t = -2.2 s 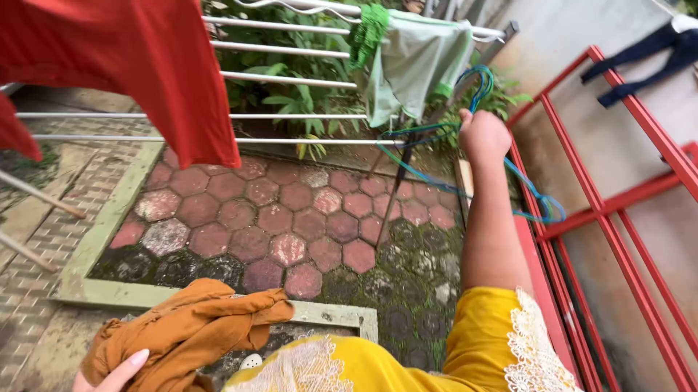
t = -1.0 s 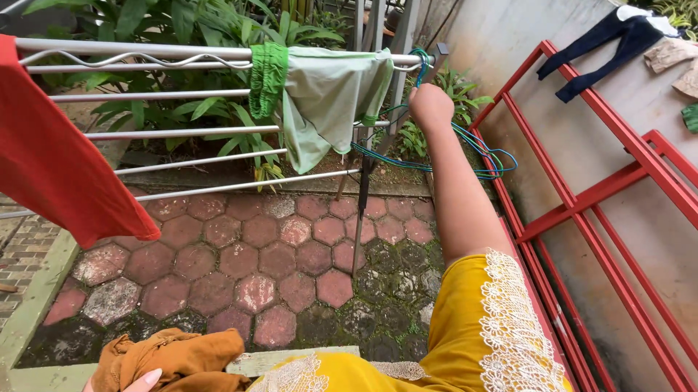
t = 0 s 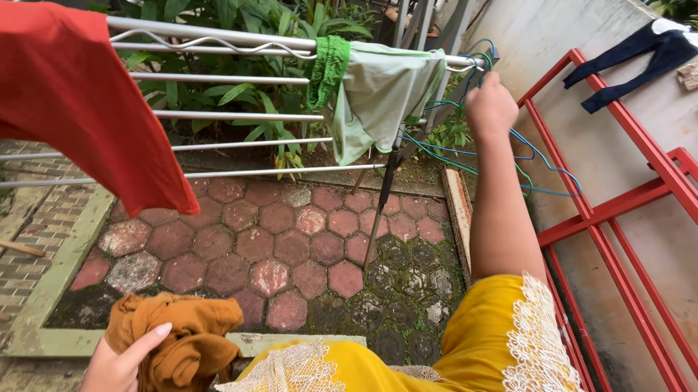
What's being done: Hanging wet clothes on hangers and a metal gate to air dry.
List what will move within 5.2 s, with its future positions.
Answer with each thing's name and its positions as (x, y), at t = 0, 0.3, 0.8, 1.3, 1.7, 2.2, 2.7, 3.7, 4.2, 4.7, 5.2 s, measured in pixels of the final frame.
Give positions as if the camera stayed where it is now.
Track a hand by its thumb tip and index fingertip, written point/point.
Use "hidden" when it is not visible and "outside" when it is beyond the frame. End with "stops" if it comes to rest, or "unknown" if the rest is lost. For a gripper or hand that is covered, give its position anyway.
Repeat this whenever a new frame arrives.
orange-brown shirt: (174, 338) (168, 312) (191, 336) (175, 348) (188, 338) (174, 354) (178, 345) (243, 292) (185, 313) (209, 310) (181, 328)
green wire hanger: (458, 147) (444, 159) (448, 137) (445, 141) (447, 139) (449, 135) (466, 138) (463, 184) (469, 191) (463, 183) (457, 176)
blue wire hangers: (502, 158) (493, 173) (492, 131) (450, 140) stops
left hand: (160, 332)/(164, 306) (152, 314)/(155, 279) (158, 336)/(162, 299) (154, 351)/(151, 314) (157, 357)/(158, 323) (146, 380)/(152, 349) (146, 356)/(147, 318) (209, 293)/(221, 257) (144, 331)/(144, 303) (172, 315)/(183, 277) (144, 335)/(149, 306)
right hand: (479, 88)/(488, 85) (469, 110)/(479, 107) (471, 78)/(475, 75) (448, 99)/(449, 109) (456, 84)/(451, 91) (471, 71)/(469, 78) (520, 71)/(517, 76) (553, 179)/(546, 181) (550, 201)/(541, 197) (553, 169)/(543, 168) (534, 144)/(522, 145)

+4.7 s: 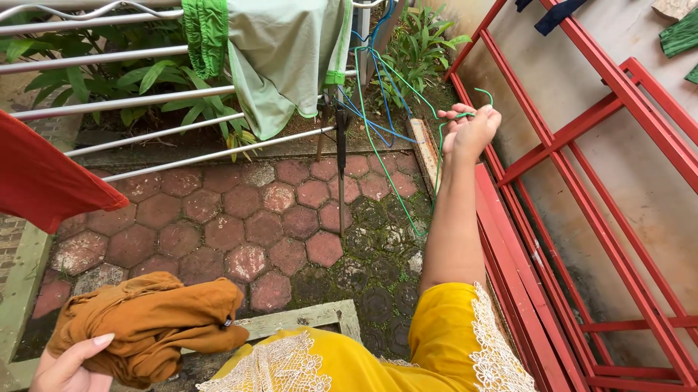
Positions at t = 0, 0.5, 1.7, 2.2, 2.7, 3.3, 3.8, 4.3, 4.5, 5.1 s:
orange-brown shirt: (147, 323) (134, 342) (196, 334) (212, 318) (225, 304) (345, 225) (384, 191) (366, 220) (377, 216) (355, 215)
green wire hanger: (406, 136) (402, 128) (400, 132) (425, 131) (442, 126) (412, 140) (406, 135) (385, 133) (389, 161) (377, 189)
blue wire hangers: (376, 93) (376, 93) (376, 93) (376, 93) (376, 93) (376, 93) (378, 92) (373, 88) (375, 80) (377, 74)
left hand: (100, 339)/(108, 296) (90, 359)/(92, 327) (162, 346)/(159, 306) (175, 331)/(174, 299) (200, 307)/(198, 271) (400, 179)/(364, 165) (400, 148)/(397, 142) (403, 152)/(404, 141) (393, 156)/(395, 145) (387, 132)/(370, 136)
right hand: (492, 106)/(483, 106) (475, 80)/(463, 85) (481, 95)/(466, 98) (512, 77)/(494, 84) (534, 60)/(514, 68) (502, 81)/(485, 87) (483, 91)/(464, 98) (437, 82)/(425, 91) (411, 107)/(405, 114) (392, 142)/(389, 137)

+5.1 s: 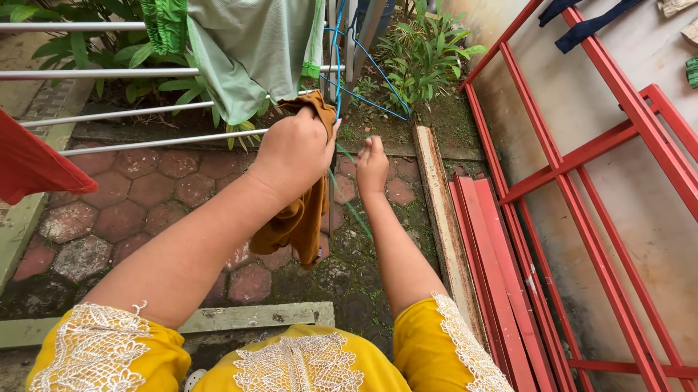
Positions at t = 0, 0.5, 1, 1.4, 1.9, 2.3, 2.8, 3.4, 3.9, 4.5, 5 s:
orange-brown shirt: (297, 212) (232, 237) (153, 277) (222, 296) (323, 315) (443, 332) (476, 302) (464, 183) (562, 159) (597, 117) (566, 81)
green wire hanger: (349, 191) (321, 316) (308, 314) (390, 369) outside (477, 289) (616, 268) (543, 197) (613, 142) outside (582, 85)
blue wire hangers: (354, 71) (388, 107) (388, 107) (388, 107) (388, 107) (388, 107) (388, 107) (388, 107) (388, 107) hidden hidden
left hand: (338, 129)/(322, 132) (243, 175)/(244, 171) (168, 239)/(197, 226) (144, 201)/(146, 218) (182, 225)/(171, 239) (413, 315)/(429, 278) (438, 256)/(440, 255) (497, 193)/(505, 193) (542, 134)/(544, 127) (617, 92)/(608, 90) (550, 38)/(548, 39)
right hand: (368, 143)/(366, 138) (367, 301)/(353, 310) (307, 303)/(297, 303) (431, 331)/(420, 342) outside/(571, 382) (483, 320)/(464, 315) (589, 300)/(582, 309) (528, 215)/(535, 214) (601, 166)/(608, 168) outside (592, 84)/(588, 92)

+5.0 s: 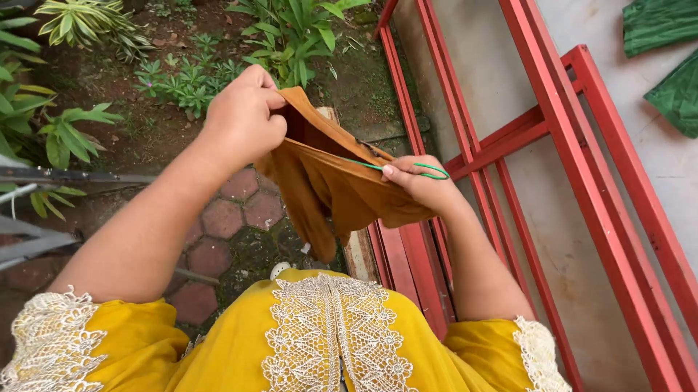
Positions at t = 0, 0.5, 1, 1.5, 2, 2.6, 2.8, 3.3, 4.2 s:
orange-brown shirt: (333, 180) (357, 92) (347, 55) outside outside outside outside outside outside
green wire hanger: (376, 167) (423, 79) (419, 63) outside outside outside outside outside outside
left hand: (274, 116)/(276, 114) (338, 58)/(335, 40) (277, 52)/(270, 41) outside outside outside outside outside outside
right hand: (390, 167)/(389, 176) (408, 77)/(412, 86) (413, 60)/(418, 59) outside outside outside outside outside outside

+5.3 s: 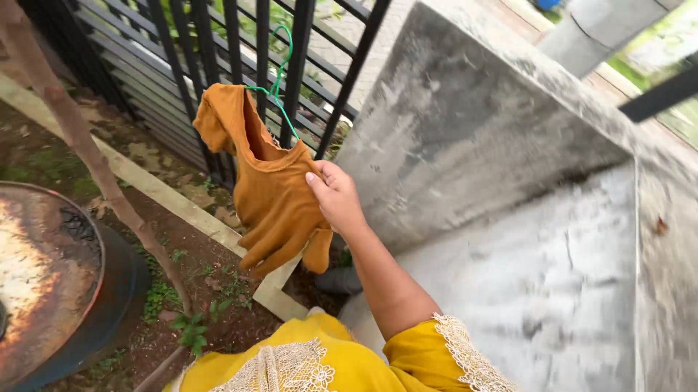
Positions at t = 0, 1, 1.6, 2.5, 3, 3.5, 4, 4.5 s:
orange-brown shirt: (275, 191) (206, 60) outside outside (157, 58) (133, 25) stops
green wire hanger: (275, 96) outside outside outside outside outside outside hidden
left hand: (109, 353)/(111, 319) (160, 28)/outside (36, 28)/outside (56, 12)/outside (92, 4)/outside (161, 48)/(123, 28) (208, 192)/(183, 191) outside
right hand: (309, 175)/(303, 172) outside outside outside outside outside (225, 183)/(226, 196) outside

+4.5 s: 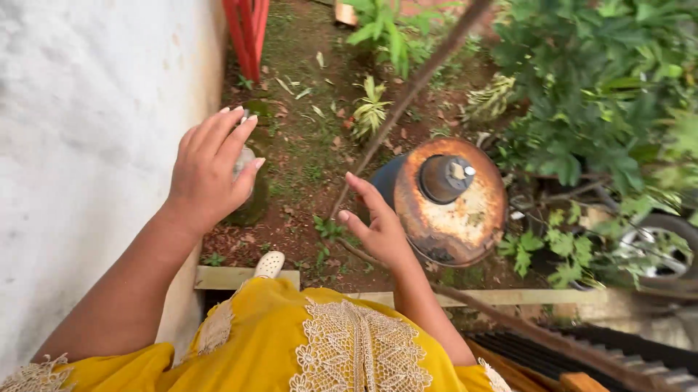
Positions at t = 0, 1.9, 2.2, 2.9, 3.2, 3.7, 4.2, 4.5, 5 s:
right hand: (340, 214)/(346, 176) (353, 7)/(362, 3) outside outside outside outside outside outside outside

